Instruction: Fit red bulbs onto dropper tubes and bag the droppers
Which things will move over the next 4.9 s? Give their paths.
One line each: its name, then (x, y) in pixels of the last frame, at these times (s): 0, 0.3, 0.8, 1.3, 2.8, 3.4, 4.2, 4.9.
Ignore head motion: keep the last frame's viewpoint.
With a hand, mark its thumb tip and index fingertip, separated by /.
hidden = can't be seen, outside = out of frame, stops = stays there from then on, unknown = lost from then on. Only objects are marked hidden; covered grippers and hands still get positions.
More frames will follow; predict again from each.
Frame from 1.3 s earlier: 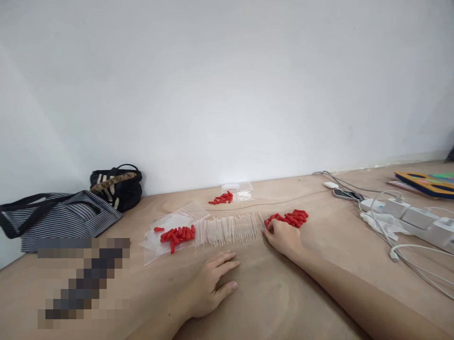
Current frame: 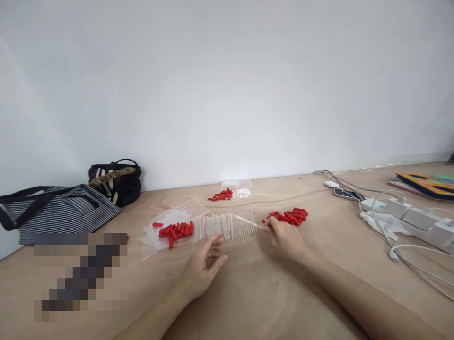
clear dropper tube: (248, 222) (240, 247) (237, 244) (244, 240) (243, 241) stops
left hand: (224, 256)/(223, 235) (225, 249)/(227, 247) (225, 244)/(226, 238) (190, 229)/(184, 232) (235, 246)/(235, 243) stops
right hand: (267, 226)/(268, 231) (255, 244)/(257, 246) (245, 246)/(240, 247) (251, 241)/(246, 244) (250, 242)/(242, 242) (249, 244)/(245, 250) (249, 243)/(242, 243) (249, 245)/(241, 247)

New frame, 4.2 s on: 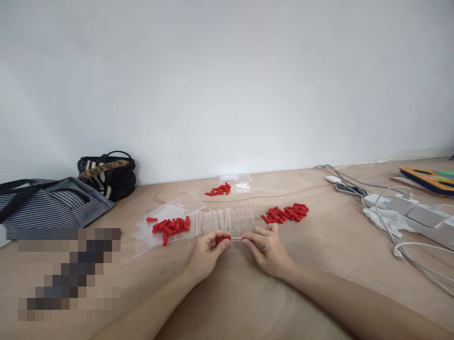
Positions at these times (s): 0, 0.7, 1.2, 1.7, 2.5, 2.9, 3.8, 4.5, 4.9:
clear dropper tube: (240, 238) (239, 241) (240, 242) (240, 246) (240, 243) (260, 216) hidden hidden (260, 218)
red rubber bulb: (223, 239) (223, 241) (225, 244) (225, 248) (222, 245) (253, 208) stops
clear dropper tube: hidden hidden hidden hidden hidden hidden hidden (252, 216) (250, 246)
red rubber bulb: hidden hidden hidden hidden hidden hidden hidden (218, 265) (218, 255)
left hand: (232, 241)/(230, 238) (232, 243)/(231, 240) (232, 247)/(233, 242) (234, 251)/(235, 246) (232, 247)/(232, 244) (200, 226)/(199, 221) (186, 227)/(189, 225) (225, 269)/(232, 274) (220, 257)/(226, 255)
right hand: (246, 240)/(238, 240) (246, 242)/(237, 244) (246, 244)/(237, 244) (243, 244)/(234, 246) (248, 243)/(247, 248) (265, 220)/(265, 230) (256, 214)/(259, 220) (260, 217)/(261, 221) (263, 246)/(267, 246)

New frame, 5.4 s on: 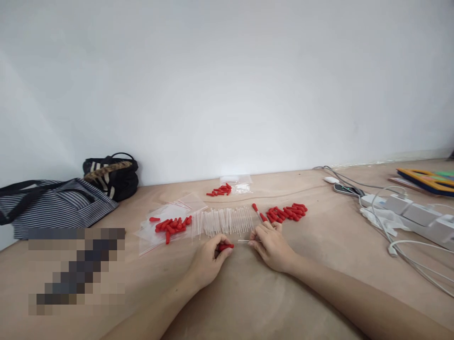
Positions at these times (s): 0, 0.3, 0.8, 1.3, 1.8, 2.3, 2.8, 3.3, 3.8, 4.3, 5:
clear dropper tube: (248, 241) (243, 243) (241, 244) (242, 248) (242, 251) (243, 244) (260, 216) (257, 218) stops
red rubber bulb: (226, 246) (226, 244) (226, 244) (227, 249) (229, 252) (225, 246) (252, 205) stops
left hand: (229, 249)/(231, 249) (229, 247)/(233, 245) (230, 247)/(232, 244) (232, 251)/(235, 249) (235, 256)/(238, 252) (232, 250)/(232, 247) (200, 226)/(199, 223) (186, 228)/(186, 222) (183, 224)/(178, 227) (217, 243)/(219, 244) (226, 246)/(228, 244)
right hand: (252, 242)/(253, 244) (249, 243)/(250, 247) (246, 248)/(244, 252) (247, 250)/(245, 253) (246, 252)/(245, 258) (250, 246)/(247, 245) (264, 218)/(268, 229) (257, 217)/(264, 227) (264, 221)/(270, 227) (253, 217)/(256, 220) (253, 217)/(253, 220)

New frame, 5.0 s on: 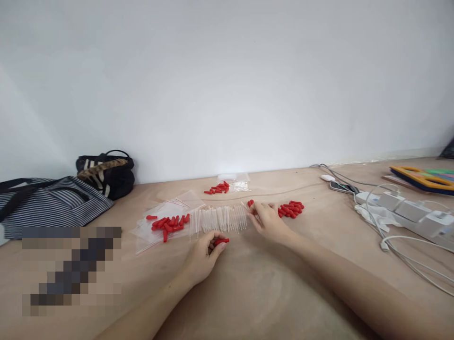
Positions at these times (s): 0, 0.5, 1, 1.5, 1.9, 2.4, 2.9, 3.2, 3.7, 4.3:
clear dropper tube: (247, 210) (240, 238) (238, 239) (238, 243) (238, 245) (239, 245) (255, 210) (261, 211) (263, 213) (262, 215)
red rubber bulb: (222, 241) (223, 239) (221, 241) (223, 245) (224, 248) (223, 247) (247, 200) (256, 202) stops
left hand: (224, 244)/(226, 242) (227, 242)/(231, 240) (228, 243)/(230, 240) (229, 247)/(231, 244) (230, 250)/(233, 247) (230, 250)/(233, 248) (211, 231)/(210, 220) (189, 224)/(188, 220) (187, 224)/(186, 221) (195, 227)/(195, 224)
right hand: (251, 215)/(250, 217) (251, 241)/(242, 241) (245, 243)/(240, 244) (247, 246)/(240, 247) (246, 247)/(239, 249) (243, 247)/(237, 249) (263, 215)/(264, 224) (264, 211)/(267, 219) (262, 215)/(266, 220) (277, 208)/(281, 212)

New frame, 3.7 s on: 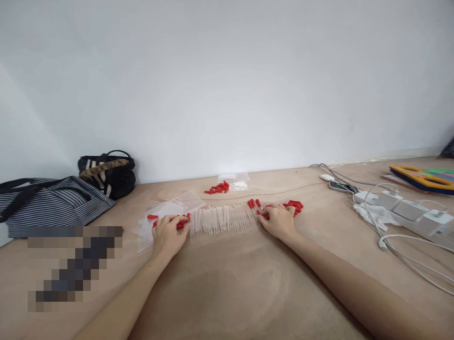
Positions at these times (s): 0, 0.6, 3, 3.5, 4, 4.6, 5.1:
handful of red bulbs: (294, 206) (287, 209) (169, 231) stops
handful of red bulbs: (271, 211) (271, 211) (269, 206) (285, 208) (273, 208) (270, 196) (163, 209)
left hand: (187, 223)/(186, 220) (196, 226)/(195, 224) unknown
right hand: (261, 215)/(265, 219) (276, 207)/(280, 211) (266, 199)/(266, 198) (277, 212)/(274, 199) (267, 208)/(267, 209) (261, 194)/(260, 202) (156, 211)/(165, 210)

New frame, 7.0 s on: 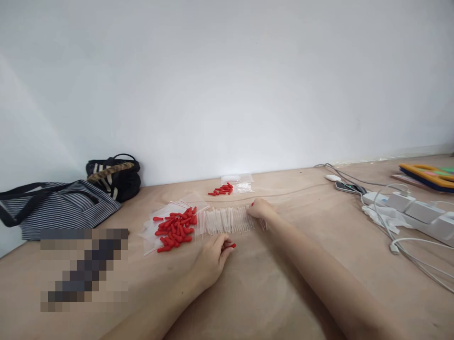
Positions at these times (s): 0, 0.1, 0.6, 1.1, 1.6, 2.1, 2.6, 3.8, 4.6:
clear dropper tube: hidden hidden (243, 236) (240, 241) (239, 245) (240, 248) (240, 249) (240, 246) (271, 214)
red rubber bulb: (231, 246) (229, 243) (224, 242) (224, 243) (225, 246) (226, 249) (226, 251) (225, 248) (266, 204)
left hand: (230, 246)/(232, 246) (230, 246)/(233, 246) (228, 244)/(229, 245) (229, 245)/(229, 246) (229, 248)/(232, 247) (230, 250)/(234, 252) (232, 252)/(235, 253) (233, 249)/(233, 246) (186, 240)/(185, 235)
right hand: (251, 212)/(252, 214) (250, 210)/(252, 213) (250, 236)/(248, 239) (248, 242)/(244, 244) (248, 248)/(244, 251) (249, 248)/(245, 250) (249, 248)/(245, 251) (246, 247)/(244, 248) (270, 210)/(271, 215)

